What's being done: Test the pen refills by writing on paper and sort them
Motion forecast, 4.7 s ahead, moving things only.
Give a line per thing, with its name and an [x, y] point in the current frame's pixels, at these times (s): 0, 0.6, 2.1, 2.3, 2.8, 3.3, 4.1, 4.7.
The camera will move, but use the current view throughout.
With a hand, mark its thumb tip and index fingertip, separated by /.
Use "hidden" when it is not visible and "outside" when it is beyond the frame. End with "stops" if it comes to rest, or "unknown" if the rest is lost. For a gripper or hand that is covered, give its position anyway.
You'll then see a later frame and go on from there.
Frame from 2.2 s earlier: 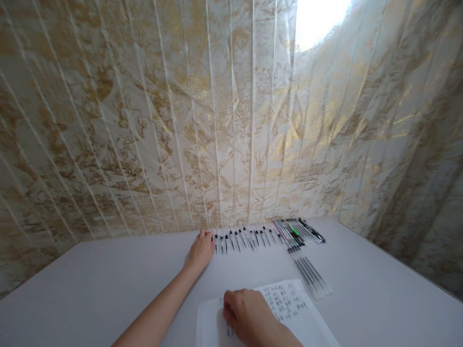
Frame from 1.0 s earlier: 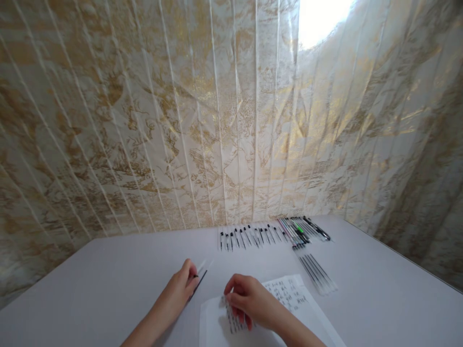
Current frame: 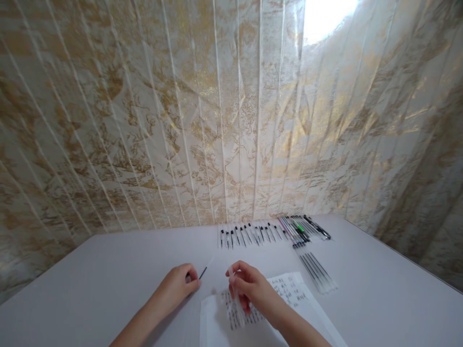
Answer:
clear pen barrel: [233, 287] [218, 307] [225, 289] [223, 292] [221, 292] [223, 292] [226, 298] [223, 301]
black ink refill: [204, 272] [198, 258] [225, 289] [223, 292] [221, 292] [223, 292] [227, 300] [224, 304]
left hand: [199, 282]/[196, 284] [203, 260]/[201, 268] [207, 258]/[209, 258] [211, 261]/[215, 259] [214, 263]/[215, 262] [214, 263]/[213, 267] [214, 264]/[219, 271] [212, 262]/[223, 261]
right hand: [227, 278]/[230, 278] [222, 317]/[218, 310] [220, 289]/[220, 291] [219, 296]/[220, 295] [217, 294]/[220, 293] [219, 290]/[221, 293] [218, 288]/[218, 292] [219, 288]/[212, 298]

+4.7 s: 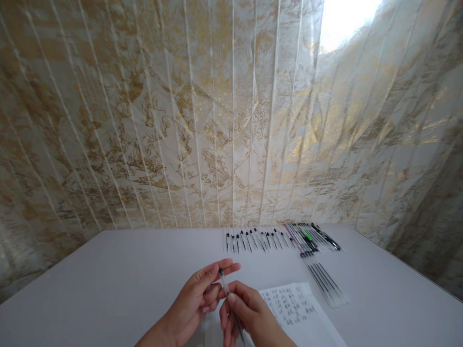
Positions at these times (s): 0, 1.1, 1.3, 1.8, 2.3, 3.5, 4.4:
clear pen barrel: [232, 307] [231, 315] [231, 315] [257, 290] [246, 302] [242, 297] [243, 298]
black ink refill: [233, 309] [232, 317] [232, 318] [257, 290] [245, 302] [241, 297] [242, 299]
black pen end cap: [221, 272] [219, 279] [221, 278] [278, 280] [265, 295] [259, 287] [259, 286]
left hand: [222, 265]/[232, 265] [224, 269]/[228, 282] [223, 268]/[231, 280] [218, 297]/[224, 297] [219, 302]/[223, 304] stops
right hand: [228, 293]/[220, 302] [226, 297]/[220, 302] [229, 295]/[218, 307] [245, 289]/[248, 291] [234, 305]/[236, 310] stops

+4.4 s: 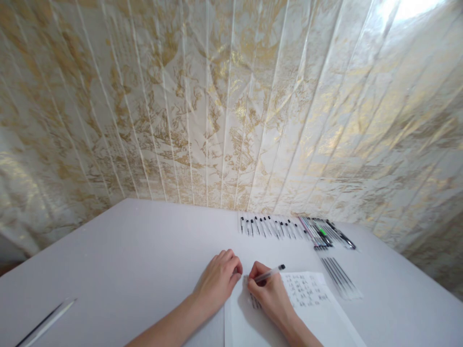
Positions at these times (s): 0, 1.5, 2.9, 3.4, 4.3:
clear pen barrel: [265, 275] [256, 275] hidden [360, 278] [360, 278]
black ink refill: [264, 276] [255, 275] hidden [360, 278] [360, 278]
black pen end cap: [281, 267] [270, 281] hidden [339, 247] [339, 247]
black pen end cap: [242, 218] [242, 218] [242, 218] [242, 218] [247, 246]
left hand: [235, 274]/[240, 277] [246, 283]/[245, 240] [256, 283]/[257, 265] [244, 219]/[246, 207] [232, 245]/[240, 246]
right hand: [252, 281]/[255, 285] [245, 275]/[241, 275] [321, 248]/[317, 251] [252, 270]/[243, 267] [254, 268]/[245, 263]

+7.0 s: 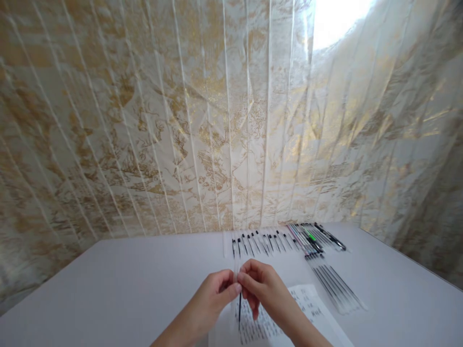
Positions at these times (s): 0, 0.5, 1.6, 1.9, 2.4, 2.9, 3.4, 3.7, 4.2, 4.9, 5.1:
clear pen barrel: [236, 275] [232, 281] [271, 261] [283, 265] [266, 280] [259, 284] [249, 282] [248, 285] [246, 288] [240, 299] [242, 302]
black ink refill: [240, 294] [259, 256] [270, 263] [283, 267] [266, 285] [260, 289] [249, 282] [248, 285] [246, 288] [242, 302] [242, 305]
black pen end cap: hidden hidden hidden hidden [241, 300] [248, 300] [230, 262] [231, 265] [229, 273] [231, 269] [231, 268]
left hand: [245, 283]/[244, 294] [233, 284]/[232, 294] [241, 320]/[241, 295] [242, 343]/[244, 313] [233, 300]/[241, 303] [239, 300]/[249, 299] [231, 264]/[231, 262] [231, 265]/[230, 265] [229, 270]/[227, 276] [234, 261]/[233, 274] [231, 260]/[237, 266]
right hand: [236, 271]/[242, 280] [267, 244]/[270, 255] [274, 242]/[276, 252] [274, 233]/[277, 246] [266, 264]/[259, 265] [258, 268]/[253, 265] [246, 283]/[249, 285] [245, 289]/[247, 288] [246, 291]/[246, 292] [236, 291]/[238, 300] [238, 289]/[235, 301]

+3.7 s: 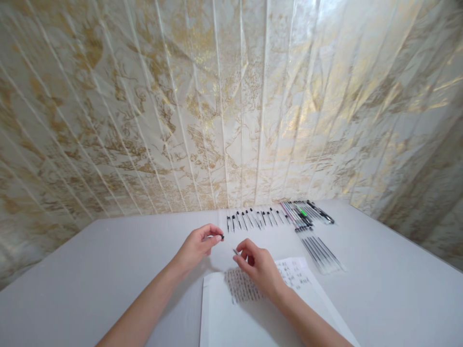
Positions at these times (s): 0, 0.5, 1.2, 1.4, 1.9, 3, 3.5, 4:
clear pen barrel: [239, 254] [237, 257] [231, 265] [232, 267] [233, 267] [235, 271] [265, 259] [242, 254]
black ink refill: [239, 254] [237, 257] [233, 268] [232, 270] [234, 269] [236, 273] [265, 259] [241, 254]
black pen end cap: [222, 237] [220, 243] [221, 240] [222, 238] [222, 236] [232, 233] [287, 264] [258, 243]
left hand: [223, 238]/[223, 237] [221, 242]/[219, 247] [225, 233]/[225, 244] [222, 232]/[229, 238] [222, 233]/[231, 234] [226, 246]/[229, 253] [215, 273]/[214, 276] [214, 263]/[216, 260]
right hand: [236, 257]/[239, 257] [237, 259]/[237, 260] [227, 259]/[229, 267] [228, 257]/[226, 267] [229, 256]/[227, 266] [234, 258]/[233, 268] [247, 249]/[242, 254] [230, 262]/[231, 265]

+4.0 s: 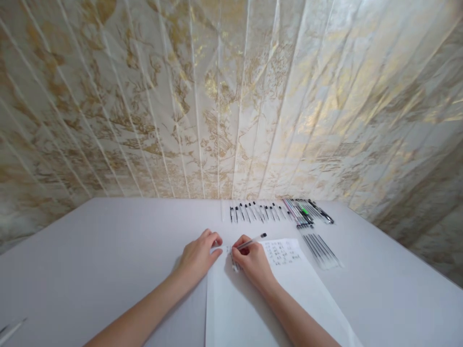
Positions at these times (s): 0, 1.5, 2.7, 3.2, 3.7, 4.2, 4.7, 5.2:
clear pen barrel: [247, 244] [245, 248] [245, 250] [253, 242] [237, 247] [278, 212] [341, 250] [339, 251]
black ink refill: [246, 244] [244, 249] [245, 250] [252, 242] [236, 247] [278, 212] [341, 250] [339, 251]
black pen end cap: [263, 235] [260, 241] [259, 241] [276, 243] [250, 245] [274, 185] [320, 228] [317, 225]
left hand: [217, 251]/[219, 248] [218, 249]/[219, 248] [218, 250]/[219, 249] [226, 248]/[224, 221] [230, 260]/[232, 226] [236, 265]/[244, 236] [232, 262]/[242, 245] [229, 259]/[239, 242]
right hand: [235, 251]/[235, 254] [233, 255]/[233, 258] [235, 257]/[234, 259] [239, 241]/[235, 241] [227, 253]/[224, 254] [274, 221]/[278, 230] [330, 244]/[338, 252] [330, 246]/[329, 243]

